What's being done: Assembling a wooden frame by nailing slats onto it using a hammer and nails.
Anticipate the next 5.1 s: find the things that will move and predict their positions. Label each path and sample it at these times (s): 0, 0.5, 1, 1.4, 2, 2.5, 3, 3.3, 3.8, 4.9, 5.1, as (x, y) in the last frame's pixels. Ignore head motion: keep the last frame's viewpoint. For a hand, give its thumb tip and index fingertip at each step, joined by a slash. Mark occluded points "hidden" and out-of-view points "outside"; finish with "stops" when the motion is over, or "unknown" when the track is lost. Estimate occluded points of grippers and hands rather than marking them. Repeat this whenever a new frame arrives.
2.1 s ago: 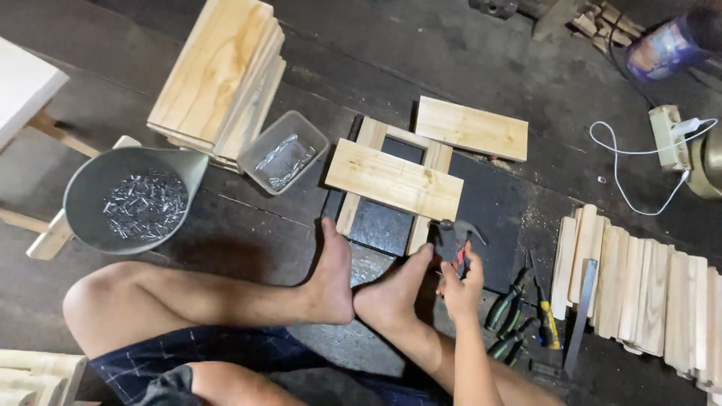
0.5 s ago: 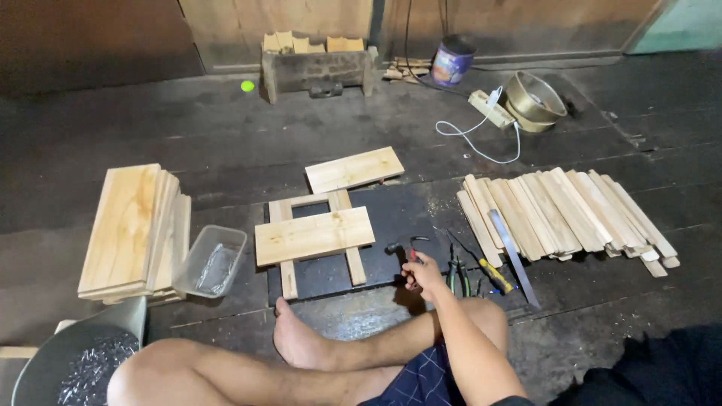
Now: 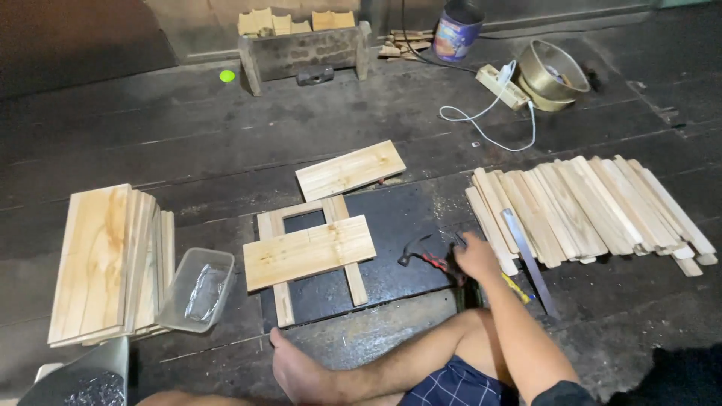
claw hammer with red and black handle: (430, 259) (430, 259) (430, 259) (430, 259) (430, 259) (430, 259) (430, 259) (430, 259) (430, 259) (411, 251) (410, 253)
narrow rounded wooden slat: (491, 231) (479, 225) (261, 281) (258, 287) (267, 285) (270, 287) (278, 288) (277, 290) (283, 288) (278, 293) (278, 293)
right hand: (456, 245)/(463, 236) (489, 244)/(502, 238) (347, 279)/(342, 257) (333, 281)/(336, 263) (340, 275)/(348, 260) (339, 274)/(348, 260) (337, 275)/(346, 263) (335, 277)/(345, 266) (338, 276)/(349, 264) (407, 269)/(421, 252) (411, 265)/(420, 254)

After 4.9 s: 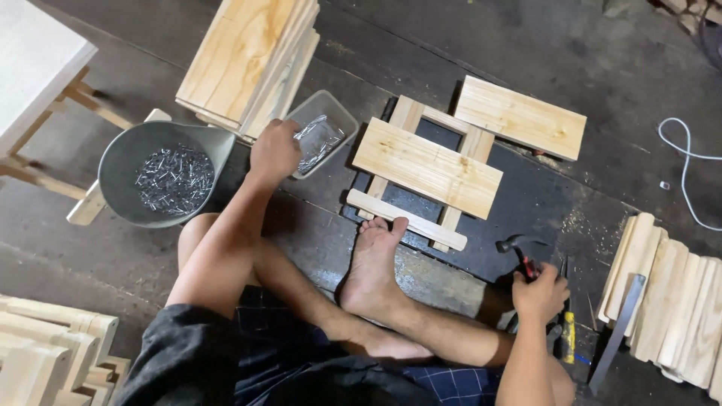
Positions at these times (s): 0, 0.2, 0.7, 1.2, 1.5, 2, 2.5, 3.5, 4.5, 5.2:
claw hammer with red and black handle: (525, 258) (522, 259) (522, 263) (522, 263) (522, 263) (522, 263) (519, 258) (517, 276) (491, 290) (491, 278)
left hand: (293, 139)/(296, 130) (293, 136)/(300, 128) (359, 200)/(358, 188) (359, 202)/(358, 192) (358, 201)/(358, 190) (343, 199)/(334, 179) (173, 194)/(177, 188) (182, 178)/(185, 168) (448, 229)/(449, 227) (446, 239)/(449, 226)
right hand: (516, 274)/(541, 269) (522, 273)/(536, 269) (449, 233)/(462, 225) (447, 235)/(458, 230) (447, 235)/(461, 231) (467, 238)/(488, 235) (513, 271)/(535, 265) (513, 285)/(516, 285) (482, 293)/(488, 299) (470, 288)/(496, 279)

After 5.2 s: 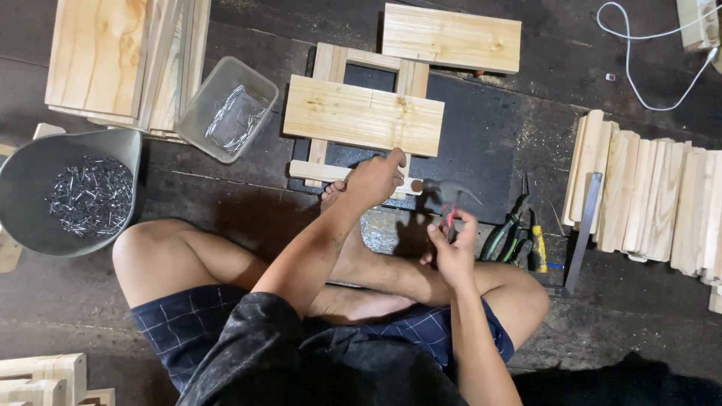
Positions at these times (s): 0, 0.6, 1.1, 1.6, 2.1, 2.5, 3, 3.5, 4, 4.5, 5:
claw hammer with red and black handle: (449, 212) (419, 197) (422, 199) (424, 195) (410, 189) (416, 186) (401, 197) (407, 204) (407, 197) (411, 198) (413, 200)
left hand: (398, 184)/(398, 170) (389, 179)/(398, 158) (381, 186)/(383, 177) (378, 187)/(382, 179) (375, 188)/(381, 179) (378, 185)/(383, 174) (377, 192)/(378, 178) (320, 165)/(291, 145) (313, 164)/(301, 154) (309, 168)/(292, 151) (113, 202)/(114, 198)
right hand: (429, 228)/(454, 212) (410, 217)/(418, 188) (411, 219)/(421, 198) (412, 212)/(420, 201) (405, 217)/(411, 193) (407, 217)/(412, 200) (403, 225)/(402, 197) (404, 227)/(409, 202) (403, 221)/(410, 198) (405, 220)/(414, 200) (407, 222)/(416, 200)

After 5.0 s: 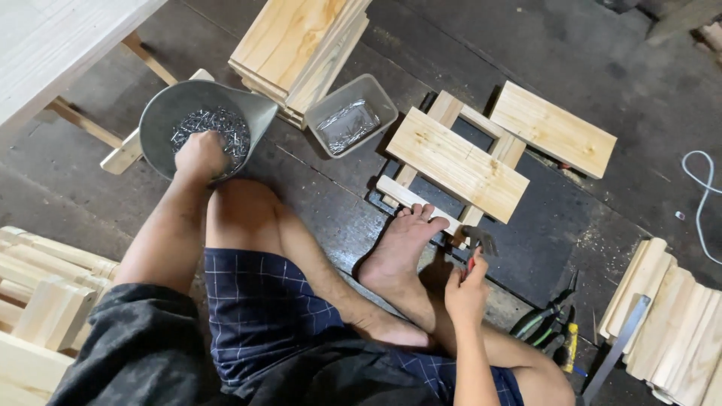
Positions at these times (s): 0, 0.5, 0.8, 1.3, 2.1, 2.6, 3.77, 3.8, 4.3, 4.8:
claw hammer with red and black handle: (474, 253) (469, 249) (468, 249) (467, 247) (468, 252) (453, 223) (423, 205) (422, 205) (424, 207) (418, 204)
left hand: (220, 152)/(220, 150) (214, 155)/(216, 158) (213, 143)/(213, 147) (342, 161)/(342, 149) (397, 183)/(412, 170) (397, 185)/(414, 164) (389, 190)/(387, 176) stops
right hand: (458, 271)/(475, 255) (455, 265)/(471, 248) (453, 266)/(470, 251) (450, 263)/(469, 252) (451, 266)/(469, 252) (435, 239)/(452, 217) (414, 225)/(425, 200) (413, 224)/(424, 200) (413, 230)/(424, 215) (412, 225)/(422, 210)

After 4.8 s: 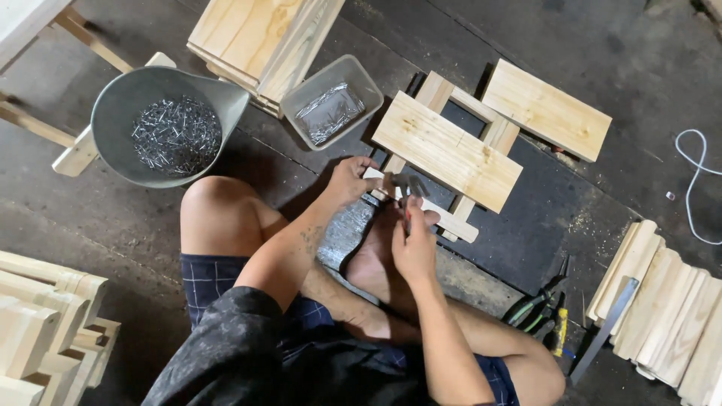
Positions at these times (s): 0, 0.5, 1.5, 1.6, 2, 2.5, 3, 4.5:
claw hammer with red and black handle: (407, 202) (405, 203) (427, 258) (431, 263) (430, 262) (439, 260) (435, 257) (420, 237)
narrow rounded wooden slat: (421, 204) (423, 207) (414, 224) stops
left hand: (378, 187)/(376, 173) (377, 189)/(378, 174) (187, 168)/(186, 169) (184, 165)/(188, 168) (170, 164)/(175, 153) (363, 188)/(364, 188) (379, 188)/(379, 187) (384, 190)/(387, 177)
right hand: (402, 223)/(412, 208) (400, 230)/(409, 212) (410, 284)/(427, 264) (412, 286)/(430, 267) (414, 285)/(433, 265) (420, 282)/(440, 261) (416, 282)/(437, 263) (406, 258)/(426, 235)

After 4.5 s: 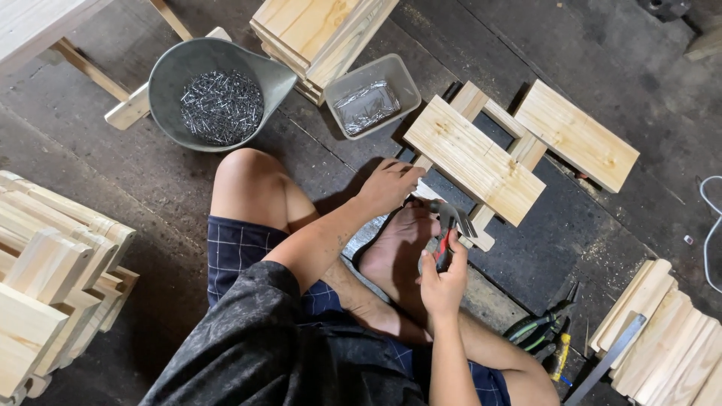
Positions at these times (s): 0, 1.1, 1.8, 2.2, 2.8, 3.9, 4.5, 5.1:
claw hammer with red and black handle: (447, 235) (441, 211) (438, 203) (453, 233) (433, 209) (459, 260) (465, 264) (481, 274)
left hand: (417, 185)/(422, 172) (405, 174)/(405, 158) (406, 175)/(405, 160) (407, 173)/(406, 160) (408, 179)/(406, 167) (223, 124)/(232, 121) (228, 123)/(228, 120) (253, 111)/(263, 102)
right hand: (430, 253)/(453, 233) (420, 228)/(436, 212) (429, 227)/(441, 215) (424, 228)/(435, 221) (423, 231)/(429, 219) (437, 279)/(455, 268) (442, 282)/(461, 272) (459, 288)/(482, 278)

